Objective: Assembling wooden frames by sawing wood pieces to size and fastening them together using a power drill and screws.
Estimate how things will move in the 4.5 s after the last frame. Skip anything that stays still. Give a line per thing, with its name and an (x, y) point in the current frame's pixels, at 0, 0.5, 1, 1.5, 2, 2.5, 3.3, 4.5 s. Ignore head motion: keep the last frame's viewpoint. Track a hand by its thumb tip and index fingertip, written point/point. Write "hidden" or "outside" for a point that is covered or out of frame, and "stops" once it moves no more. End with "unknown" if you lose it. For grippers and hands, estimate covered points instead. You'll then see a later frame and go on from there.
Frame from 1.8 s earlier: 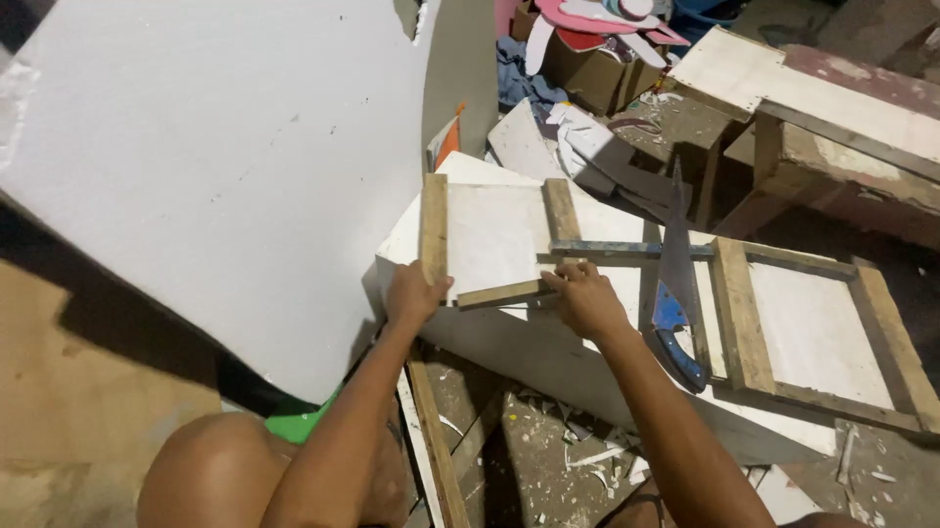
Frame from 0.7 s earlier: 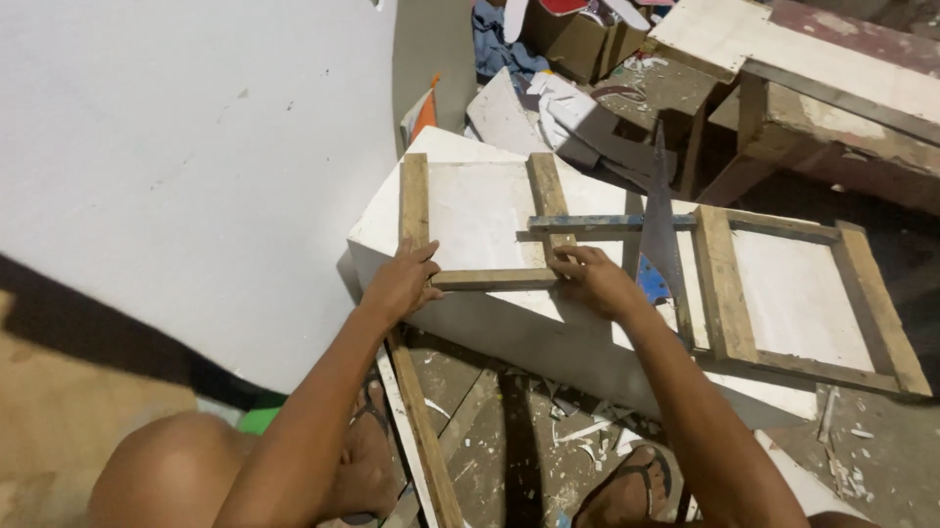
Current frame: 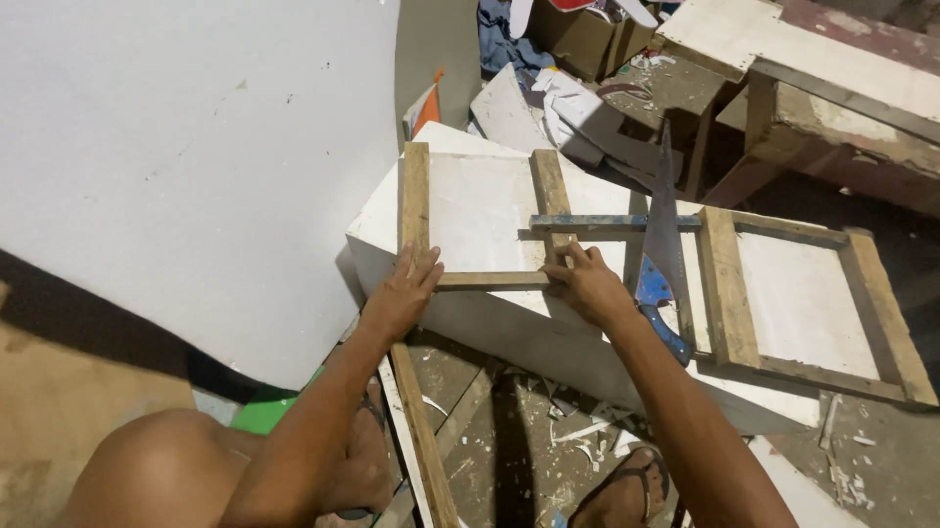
wooden frame with white panel: (483, 216) (480, 223) (466, 225) (459, 229) (450, 230) (465, 217) (505, 243) (515, 231)
short wooden strip: (492, 279) (487, 282) (447, 285) (420, 276) (388, 193) (419, 163) (517, 178) (523, 171)
long wooden strip with blue paint: (614, 223) (614, 223) (614, 223) (615, 208) (906, 181) (826, 272) (719, 266) (571, 254)
left hand: (424, 295)/(438, 267) (435, 268)/(374, 260) (397, 265)/(389, 295) (493, 301)/(464, 311) (363, 238)/(329, 237) (449, 268)/(425, 270) (423, 250)/(394, 248) (469, 244)/(468, 234)
right hand: (553, 290)/(547, 273) (536, 295)/(540, 263) (517, 303)/(518, 288) (608, 220)/(597, 206) (931, 150)/(927, 137) (875, 210)/(827, 226) (713, 226)/(710, 216) (717, 234)/(719, 218)

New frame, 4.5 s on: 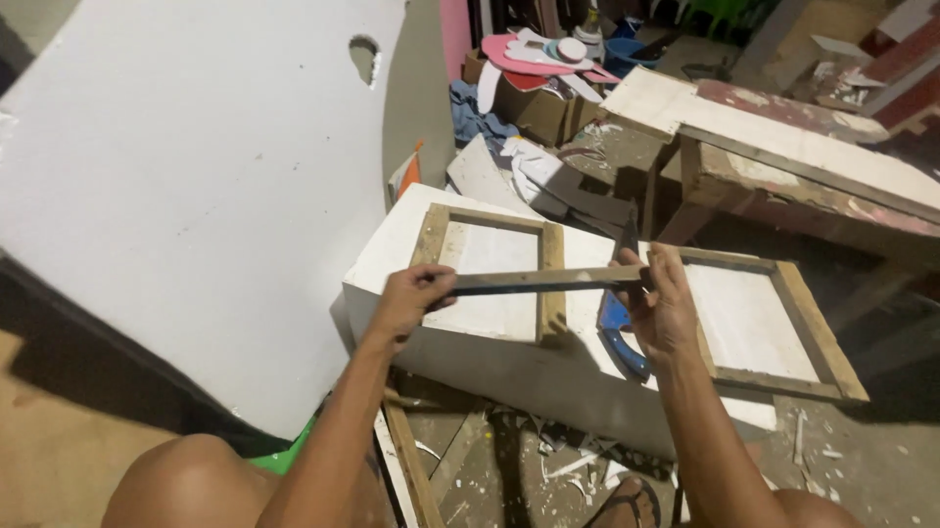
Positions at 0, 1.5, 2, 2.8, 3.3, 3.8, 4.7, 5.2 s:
long wooden strip with blue paint: (540, 280) (512, 278) (523, 292) (526, 315) (503, 312) (519, 321) (517, 323) (532, 325)
left hand: (451, 279)/(450, 272) (407, 260)/(413, 272) (423, 293)/(424, 292) (405, 308)/(391, 288) (416, 314)/(412, 292) (422, 322)/(426, 304) (421, 316)/(425, 301) (434, 311)/(444, 283)
right hand: (661, 258)/(661, 246) (627, 271)/(616, 274) (625, 282)/(618, 283) (532, 333)/(526, 313) (508, 325)/(505, 310) (561, 343)/(554, 311) (570, 344)/(560, 323) (568, 347)/(559, 324)

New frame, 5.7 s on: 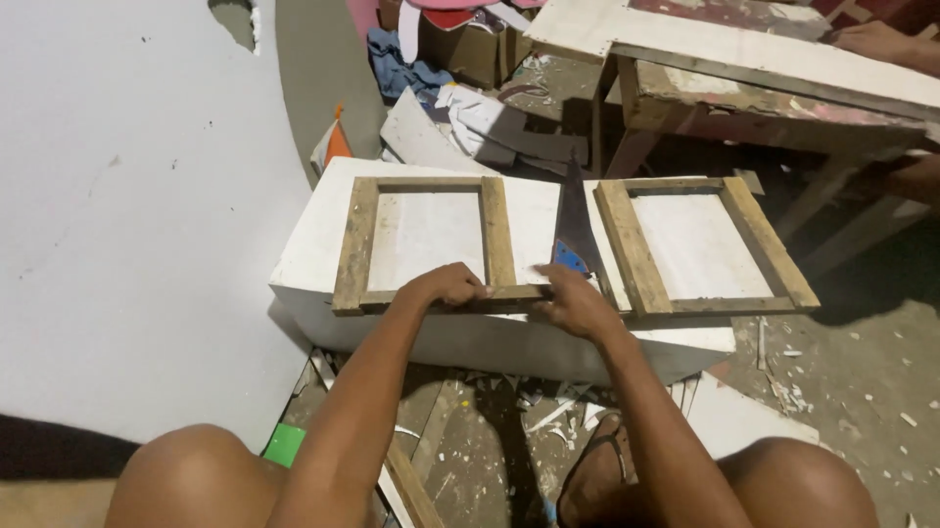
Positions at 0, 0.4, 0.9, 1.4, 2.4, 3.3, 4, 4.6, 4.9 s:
long wooden strip with blue paint: (463, 296) (457, 290) (455, 290) (458, 283) (457, 287) (465, 265) stops
hand saw with blue handle: (573, 238) (566, 235) (586, 264) (505, 347) (519, 391) (522, 305) (524, 289) (508, 235) (535, 348)
left hand: (489, 295)/(479, 302) (482, 292)/(481, 295) (484, 287)/(465, 298) (490, 280)/(477, 284) (496, 279)/(471, 299) (494, 259)/(469, 269) (490, 253)/(463, 284) (481, 265)/(468, 272) (487, 256)/(470, 271)
right hand: (537, 310)/(534, 271) (592, 315)/(582, 274) (599, 339)/(652, 308) (506, 422)/(517, 378) (530, 483)/(543, 448) (535, 392)/(543, 357) (532, 366)/(530, 333) (514, 296)/(517, 286) (548, 477)/(562, 441)

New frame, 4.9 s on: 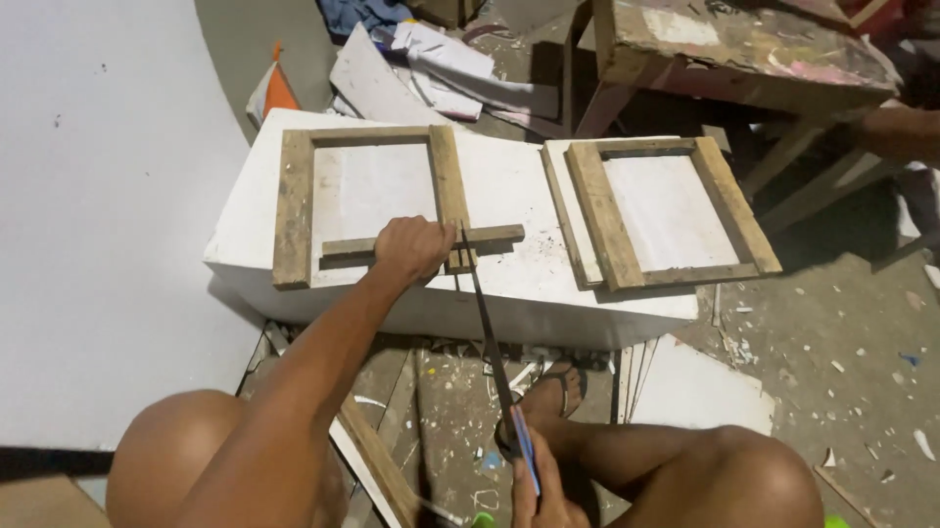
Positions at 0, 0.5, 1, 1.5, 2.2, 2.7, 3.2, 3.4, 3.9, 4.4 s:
hand saw with blue handle: (495, 352) (493, 354) (494, 352) (489, 341) (476, 265) (474, 270) (502, 328) (495, 327) (483, 251) (478, 230)
left hand: (446, 232)/(428, 248) (440, 227)/(422, 254) (445, 224)/(422, 255) (444, 220)/(420, 255) (450, 233)/(426, 266) (449, 228)/(423, 264) (466, 221)/(434, 246) (454, 224)/(432, 250) stops
right hand: (512, 471)/(526, 434) (526, 476)/(529, 436) (528, 471)/(527, 436) (518, 458)/(529, 417) (489, 326)/(491, 304) (492, 347)/(505, 323) (533, 433)/(534, 404) (517, 440)/(523, 398) (495, 331)/(507, 309) (479, 299)/(488, 290)

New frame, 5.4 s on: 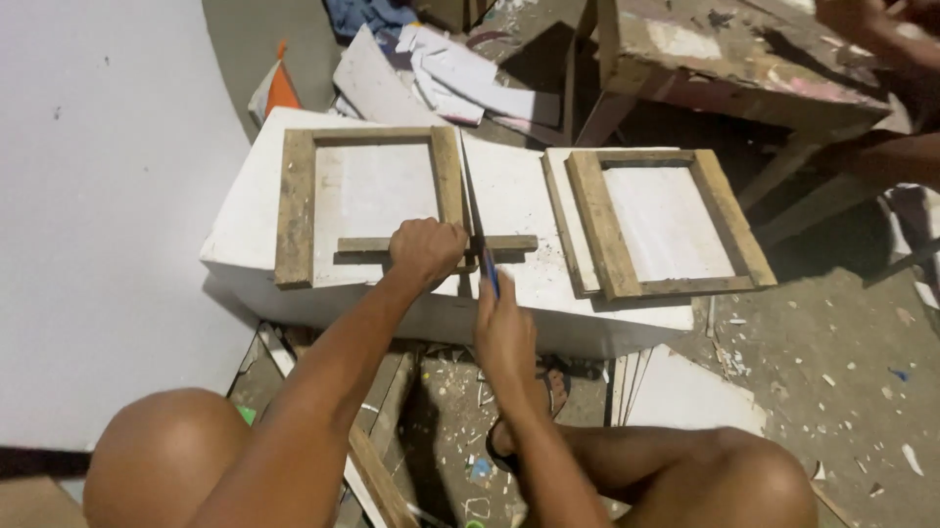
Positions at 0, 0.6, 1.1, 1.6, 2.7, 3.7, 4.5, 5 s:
long wooden strip with blue paint: (438, 245) (441, 254) (448, 267) (457, 264) (454, 265) (462, 274) stops
hand saw with blue handle: (476, 220) (482, 233) (486, 251) (521, 409) hidden (526, 409) (525, 380) (525, 362)
left hand: (457, 227)/(441, 251) (450, 260)/(448, 249) (463, 251)/(451, 271) (476, 247)/(454, 273) (474, 254)/(456, 269) (477, 260)/(462, 278) stops
right hand: (479, 285)/(489, 277) (471, 298)/(484, 275) (487, 333)/(499, 310) (528, 497)/(541, 456) unknown

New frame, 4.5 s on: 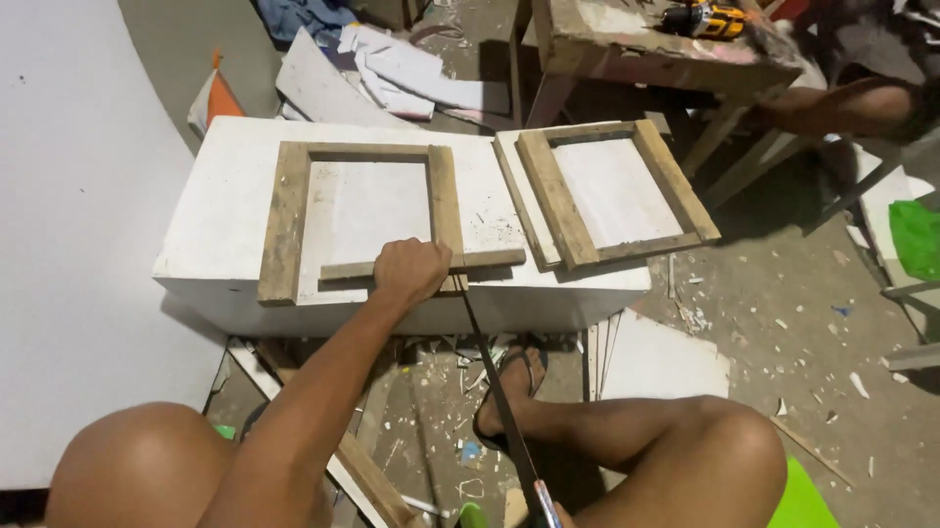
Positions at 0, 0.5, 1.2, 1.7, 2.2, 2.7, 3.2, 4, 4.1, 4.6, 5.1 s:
long wooden strip with blue paint: (421, 265) (422, 263) (416, 259) (420, 263) (417, 250) (421, 249) (420, 252) (418, 250) (419, 248) (418, 254) (415, 247)
hand saw with blue handle: (497, 353) (495, 336) (452, 233) (467, 276) (490, 380) (490, 302) (477, 295) (466, 260) (491, 338) (483, 297) (487, 256)
left hand: (440, 247)/(425, 271) (443, 245)/(424, 270) (440, 240)/(423, 274) (440, 250)/(428, 271) (432, 228)/(425, 258) stops

